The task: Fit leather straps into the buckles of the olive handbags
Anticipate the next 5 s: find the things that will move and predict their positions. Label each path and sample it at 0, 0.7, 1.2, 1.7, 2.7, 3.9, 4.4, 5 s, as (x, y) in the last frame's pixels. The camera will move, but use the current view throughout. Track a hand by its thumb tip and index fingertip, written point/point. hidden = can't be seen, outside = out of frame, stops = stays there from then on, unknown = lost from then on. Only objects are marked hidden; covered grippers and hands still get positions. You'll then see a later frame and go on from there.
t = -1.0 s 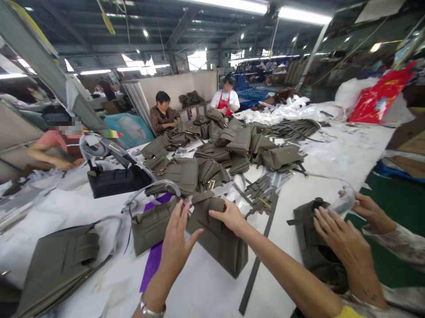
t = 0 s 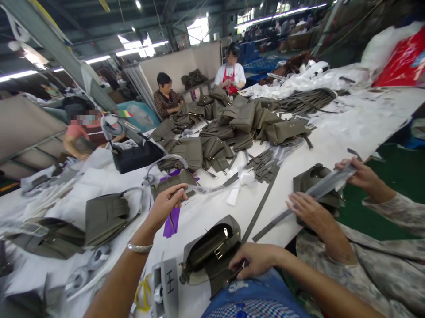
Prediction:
olive leather handbag: (211, 254) (217, 267) (217, 267) (217, 267) (217, 267) (223, 231) (226, 227) (217, 249)
olive strap in clear plastic sleeve: (207, 190) (219, 220) (215, 233) (220, 226) (208, 262) (226, 221) (228, 220) (245, 253)
left hand: (185, 190)/(188, 185) (198, 264)/(191, 232) (189, 266)/(192, 240) (195, 237)/(190, 216) (190, 271)/(193, 258) (205, 233)/(212, 235) (214, 234)/(216, 236) (240, 265)/(239, 264)
right hand: (238, 275)/(230, 272) (232, 194)/(232, 190) (241, 189)/(239, 186) (205, 210)/(202, 212) (242, 280)/(234, 270) (244, 204)/(237, 206) (258, 196)/(256, 192) (253, 237)/(242, 225)

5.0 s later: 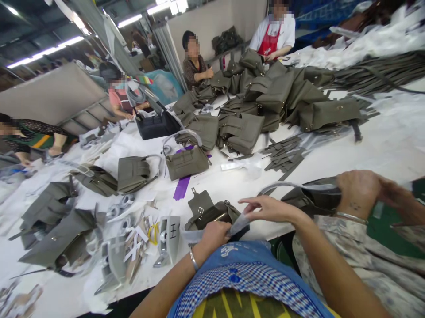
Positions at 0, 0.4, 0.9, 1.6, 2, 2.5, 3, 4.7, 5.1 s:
olive leather handbag: (212, 216) (211, 213) (206, 212) (208, 207) (207, 217) (203, 221) (203, 221) (205, 225) (209, 224)
olive strap in clear plastic sleeve: (236, 226) hidden hidden (225, 217) (225, 233) (227, 232) (186, 267) (192, 264) (192, 264)
right hand: (246, 215)/(240, 203) (224, 209)/(226, 209) (229, 207)/(231, 194) (244, 210)/(239, 216) (235, 223)/(220, 214) (199, 204)/(196, 205) (200, 230)/(198, 225) (205, 208)/(197, 211) (218, 228)/(204, 216)

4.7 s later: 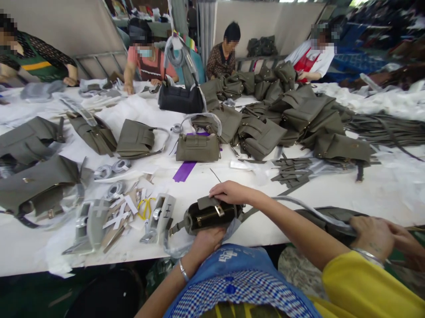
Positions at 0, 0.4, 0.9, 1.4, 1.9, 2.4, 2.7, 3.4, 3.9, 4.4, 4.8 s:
olive leather handbag: (211, 215) (212, 214) (219, 213) (219, 213) (219, 213) (219, 213) (219, 213) (219, 213) (227, 219) (227, 220) (219, 222)
olive strap in clear plastic sleeve: (186, 250) (189, 250) (215, 219) (214, 212) (219, 213) (213, 212) (220, 217) (222, 211) (214, 214) (219, 212) (196, 234)
left hand: (220, 241)/(227, 235) (215, 254)/(223, 249) (195, 220)/(209, 212) (213, 221)/(215, 221) (220, 213)/(220, 214) (215, 210)/(208, 221) (234, 204)/(231, 212) (243, 201)/(240, 207) (245, 197)/(241, 205) (249, 201)/(239, 211) (241, 207)/(229, 216)
right hand: (218, 197)/(208, 198) (220, 221)/(209, 206) (242, 207)/(237, 204) (234, 204)/(227, 198) (231, 204)/(227, 202) (250, 194)/(243, 192) (239, 199)/(234, 204) (251, 200)/(248, 192) (245, 209)/(243, 200) (248, 214)/(243, 204) (240, 215)/(239, 208)

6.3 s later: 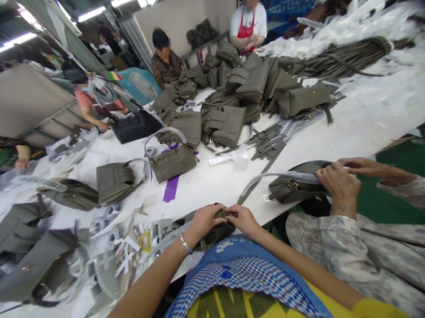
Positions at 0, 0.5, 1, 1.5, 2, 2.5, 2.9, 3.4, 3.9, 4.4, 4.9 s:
olive strap in clear plastic sleeve: (169, 243) (171, 238) (173, 240) (173, 240) (174, 244) (176, 247) (176, 247) (172, 252) stops
left hand: (227, 222)/(225, 211) (228, 220)/(227, 213) (224, 220)/(223, 212) (225, 221)/(224, 213) (224, 222)/(219, 212) (222, 218)/(219, 219) (221, 218)/(218, 213) (220, 219)/(217, 215) (223, 222)/(219, 218) stops
right hand: (226, 217)/(223, 213) (227, 215)/(226, 219) (240, 214)/(239, 214) (243, 213)/(243, 215) (229, 217)/(228, 213) (226, 218)/(224, 217) (227, 218)/(224, 217) (226, 219)/(225, 218) (228, 220)/(227, 220) stops

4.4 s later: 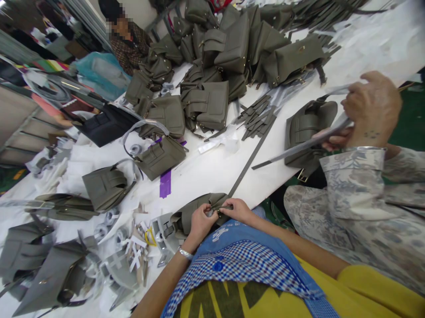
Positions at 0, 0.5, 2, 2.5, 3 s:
olive leather handbag: (201, 216) (199, 216) (193, 227) stops
olive strap in clear plastic sleeve: (171, 247) (172, 247) (130, 261) (111, 272) (148, 222)
left hand: (216, 212)/(213, 208) (217, 211)/(214, 207) (92, 291)/(115, 279) unknown
right hand: (221, 209)/(222, 211) (220, 210)/(223, 209) (163, 239)/(182, 238) (116, 275)/(131, 257) (193, 196)/(209, 204)

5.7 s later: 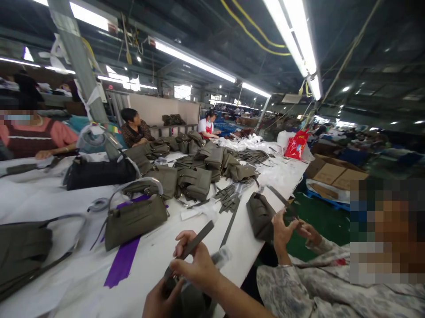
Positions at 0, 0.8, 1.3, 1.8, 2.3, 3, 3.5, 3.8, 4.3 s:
olive leather handbag: (189, 300) (177, 315) (173, 314) outside (172, 317) (179, 315) (177, 317) (180, 316) hidden
olive strap in clear plastic sleeve: (209, 258) (214, 256) (206, 260) (201, 266) (201, 272) (199, 271) (194, 278) (192, 280) (217, 258)
left hand: (183, 281)/(183, 278) (191, 285)/(191, 275) (189, 286)/(190, 274) (194, 287)/(193, 271) (194, 289)/(193, 275) (174, 308)/(183, 290) (182, 300)/(183, 294) (175, 306)/(181, 289) unknown
right hand: (171, 260)/(176, 241) (204, 252)/(200, 256) (191, 269)/(190, 273) (205, 253)/(206, 257) (210, 256)/(209, 259) (198, 270)/(196, 260) (194, 277)/(192, 265) (197, 266)/(196, 258) (194, 276)/(195, 266)

